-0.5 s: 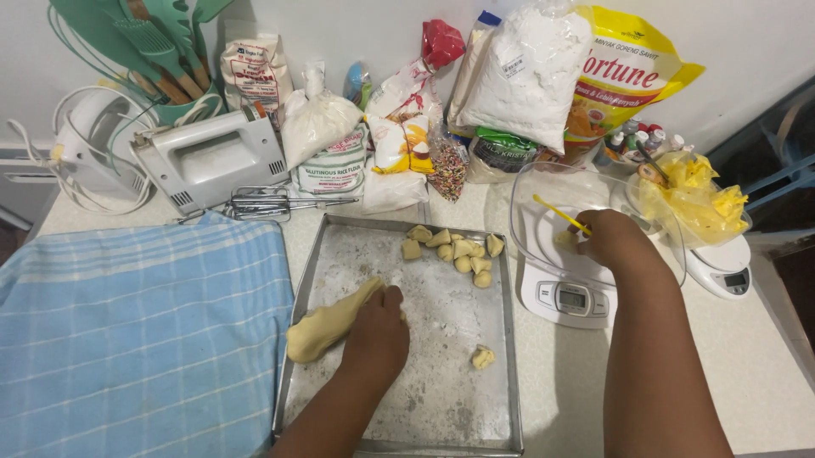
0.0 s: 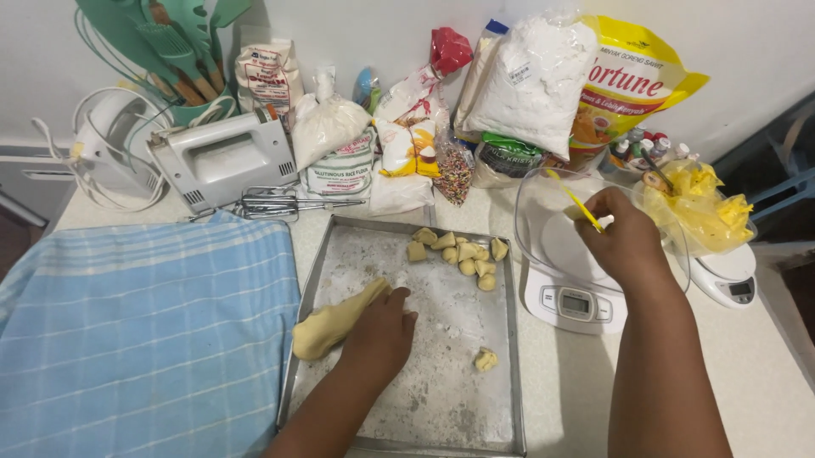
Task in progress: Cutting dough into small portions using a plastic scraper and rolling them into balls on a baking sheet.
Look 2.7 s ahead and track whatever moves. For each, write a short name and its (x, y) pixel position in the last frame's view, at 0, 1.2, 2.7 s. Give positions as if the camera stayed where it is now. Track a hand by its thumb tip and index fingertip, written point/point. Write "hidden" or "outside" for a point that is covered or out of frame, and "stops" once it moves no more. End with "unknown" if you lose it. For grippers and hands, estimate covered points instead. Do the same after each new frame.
yellow plastic scraper: (576, 201) (474, 350) (425, 285)
long dough log: (336, 321) (315, 330) (344, 301)
left hand: (411, 312)/(407, 293) (397, 255)/(398, 236) (362, 298)/(357, 285)
right hand: (579, 222)/(589, 216) (491, 373)/(484, 363) (438, 324)/(434, 304)

